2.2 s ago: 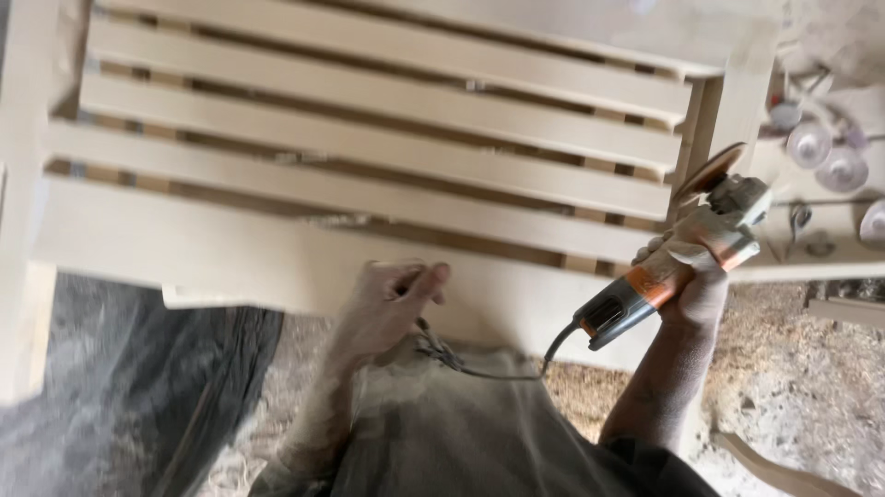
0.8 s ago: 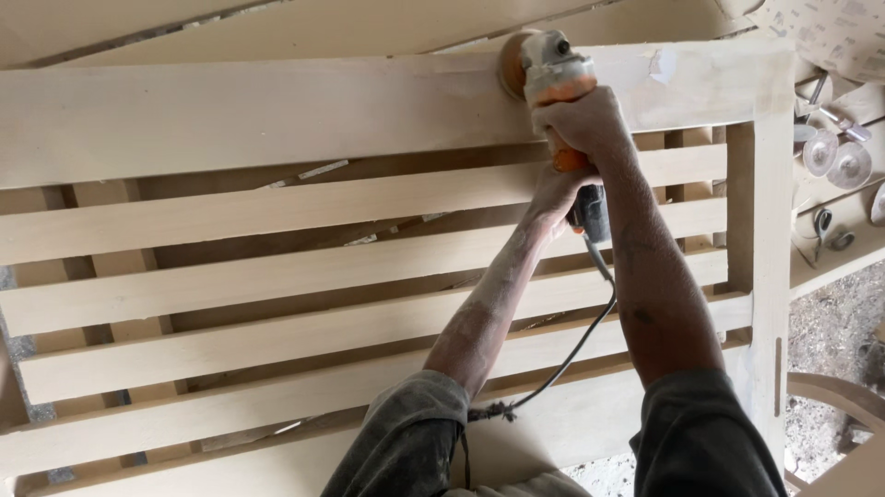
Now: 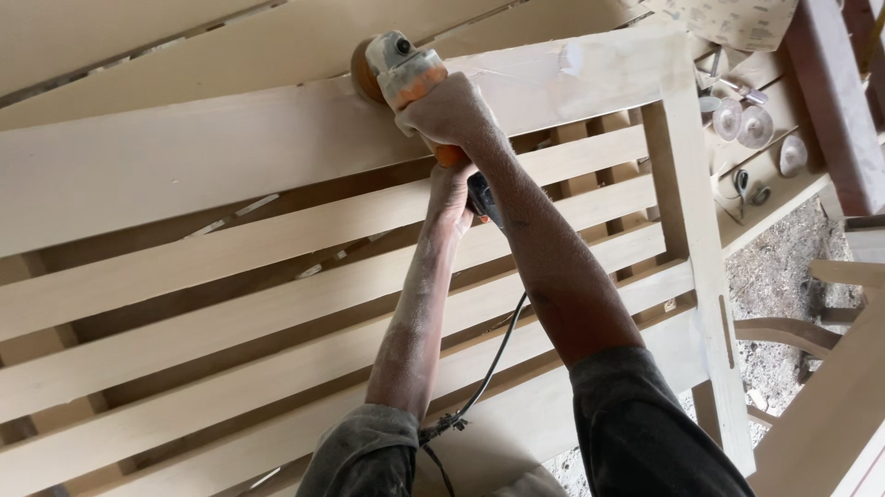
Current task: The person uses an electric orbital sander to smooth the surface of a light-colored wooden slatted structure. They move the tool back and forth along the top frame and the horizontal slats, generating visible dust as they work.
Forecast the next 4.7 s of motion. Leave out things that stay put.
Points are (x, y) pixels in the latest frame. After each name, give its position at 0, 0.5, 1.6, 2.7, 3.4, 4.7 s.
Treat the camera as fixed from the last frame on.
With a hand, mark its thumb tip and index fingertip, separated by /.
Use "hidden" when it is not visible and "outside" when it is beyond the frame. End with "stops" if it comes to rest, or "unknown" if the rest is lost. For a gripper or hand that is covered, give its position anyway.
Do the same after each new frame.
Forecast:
orange and black corded electric sander: (433, 121) (483, 114) (605, 108) (402, 133) (596, 115) (367, 149)
left hand: (488, 158)/(486, 153) (539, 151)/(531, 148) (638, 148)/(632, 148) (458, 166)/(456, 164) (634, 159)/(624, 157) (425, 179)/(431, 175)
right hand: (412, 129)/(426, 118) (469, 125)/(485, 118) (579, 97)/(585, 95) (377, 139)/(391, 126) (567, 113)/(578, 109) (342, 160)/(357, 144)

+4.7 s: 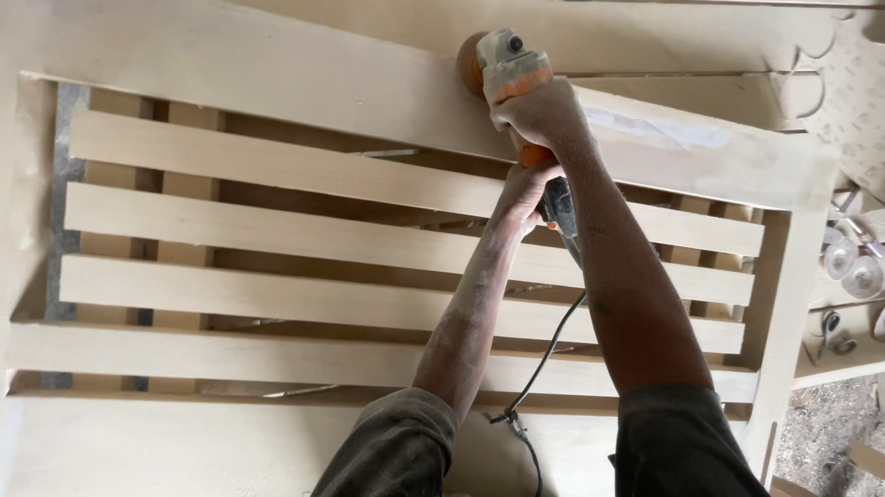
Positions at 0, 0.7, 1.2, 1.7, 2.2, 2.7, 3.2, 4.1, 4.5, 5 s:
orange and black corded electric sander: (527, 124) (715, 184) (666, 167) (541, 124) (680, 167) (761, 196) (655, 177) (628, 170) (716, 194) (678, 180)
left hand: (573, 168)/(568, 170) (739, 240)/(729, 236) (693, 221)/(683, 216) (587, 167)/(580, 170) (726, 216)/(710, 214) (781, 251)/(762, 251) (685, 227)/(671, 228) (664, 218)/(650, 220) (738, 250)/(727, 246) (706, 232)/(695, 229)
right hand: (503, 125)/(518, 117) (688, 170)/(697, 168) (643, 154)/(654, 152) (521, 126)/(534, 117) (656, 159)/(667, 152) (738, 179)/(744, 180) (632, 166)/(648, 166) (604, 165)/(610, 156) (683, 181)/(689, 177) (659, 168)/(672, 165)

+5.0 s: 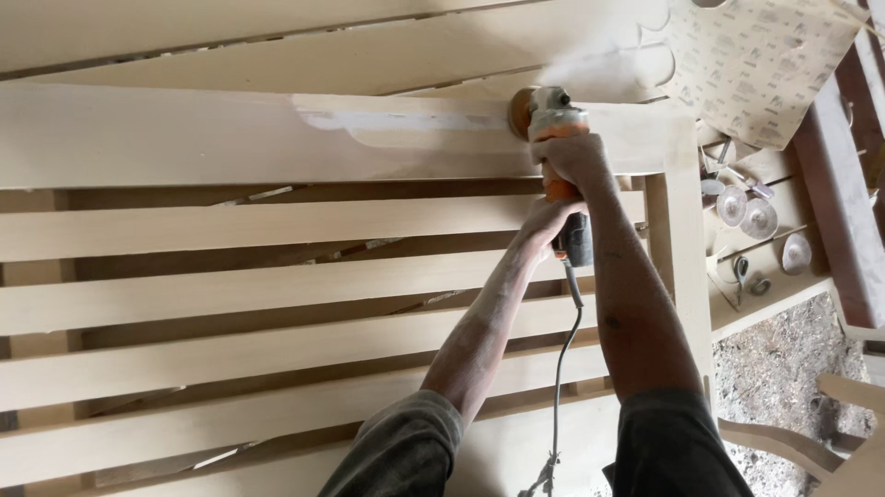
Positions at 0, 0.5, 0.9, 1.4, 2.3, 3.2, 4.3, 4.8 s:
orange and black corded electric sander: (560, 163) (477, 152) (430, 148) (554, 161) (512, 158) (529, 170) (475, 165) (453, 160)
left hand: (592, 207)/(586, 205) (513, 195)/(508, 192) (474, 189)/(471, 184) (589, 208)/(585, 204) (545, 198)/(539, 201) (570, 214)/(564, 210) (514, 205)/(510, 202) (498, 204)/(495, 198)
right hand: (540, 155)/(554, 150) (451, 151)/(471, 146) (409, 148)/(434, 142) (531, 155)/(545, 151) (489, 148)/(506, 146) (502, 167)/(518, 166) (446, 164)/(464, 157) (427, 162)/(444, 158)

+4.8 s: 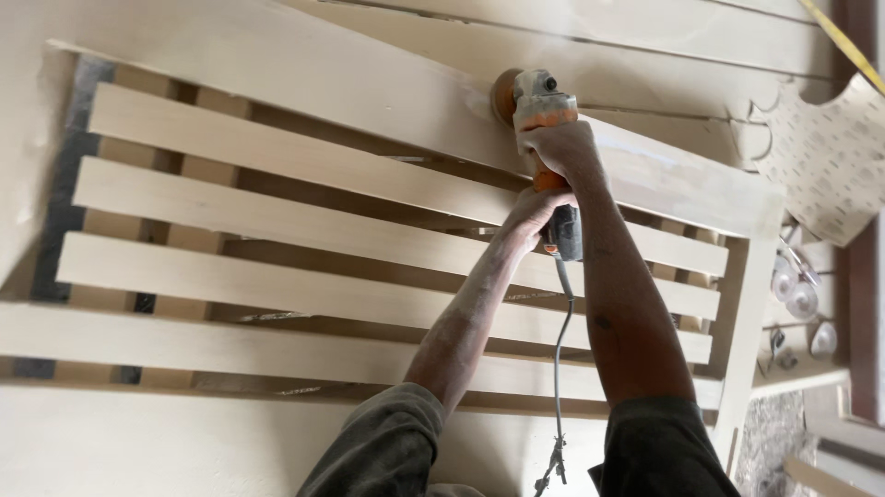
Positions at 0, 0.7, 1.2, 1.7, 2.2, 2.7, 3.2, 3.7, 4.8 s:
orange and black corded electric sander: (549, 152) (686, 215) (670, 204) (572, 154) (491, 126) (663, 192) (721, 220) (673, 229) (535, 190)
left hand: (581, 201)/(572, 198) (712, 269)/(701, 264) (697, 254)/(686, 252) (605, 204)/(597, 203) (532, 172)/(527, 174) (691, 248)/(683, 248) (739, 275)/(729, 273) (694, 282)/(687, 275) (576, 238)/(571, 232)
right hand: (526, 148)/(539, 149) (665, 204)/(666, 201) (650, 191)/(654, 190) (547, 149)/(557, 147) (470, 129)/(479, 123) (642, 182)/(645, 181) (699, 202)/(702, 199) (652, 211)/(655, 206) (512, 189)/(527, 186)

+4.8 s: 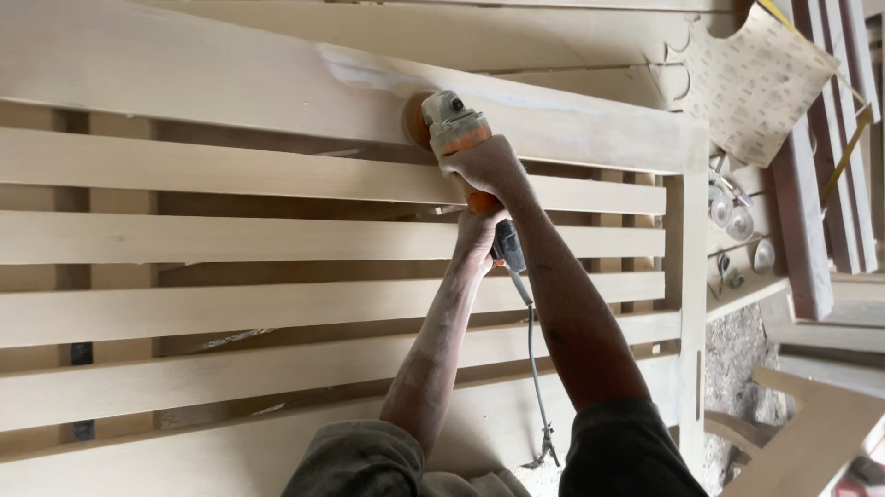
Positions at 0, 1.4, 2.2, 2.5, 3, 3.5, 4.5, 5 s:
orange and black corded electric sander: (470, 166) (556, 186) (501, 183) (581, 202) (600, 194) (505, 174) (614, 191) (607, 194)
left hand: (515, 206)/(511, 201) (591, 229)/(582, 226) (541, 227)/(532, 221) (615, 246)/(607, 239) (629, 241)/(620, 237) (541, 222)/(532, 218) (646, 386)/(661, 415) (508, 304)/(496, 312)
right hand: (448, 168)/(463, 163) (533, 179)/(541, 173) (478, 184)/(491, 179) (558, 195)/(561, 188) (578, 187)/(579, 178) (483, 172)/(495, 168) (591, 179)/(592, 171) (586, 181)/(591, 171)

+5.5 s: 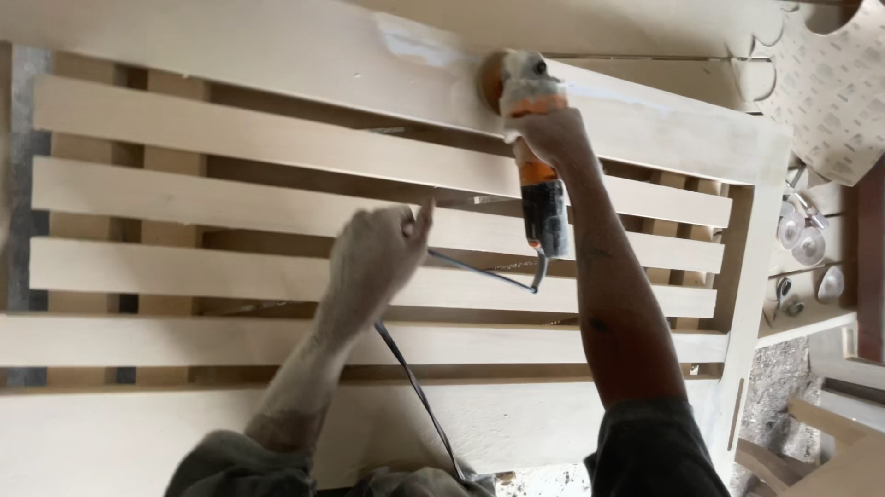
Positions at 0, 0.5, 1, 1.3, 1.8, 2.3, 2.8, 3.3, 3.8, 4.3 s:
orange and black corded electric sander: (535, 146) (509, 146) (612, 176) (574, 148) (483, 134) (628, 181) (646, 179) (545, 146) (639, 176) (675, 185)
left hand: (432, 208)/(411, 243) (456, 232)/(441, 245) (640, 262)/(630, 258) (610, 203)/(596, 202) (532, 177)/(522, 174) (667, 227)/(657, 219) (674, 235)/(662, 226) (591, 187)/(575, 180) (689, 219)/(671, 213) (719, 229)/(703, 219)
right hand: (509, 131)/(518, 124) (481, 153)/(496, 143) (585, 162)/(592, 157) (548, 145)/(552, 140) (453, 135)/(465, 126) (606, 177)/(613, 164) (620, 173)/(627, 163) (522, 145)/(537, 137) (616, 173)/(630, 164) (652, 178)/(662, 167)

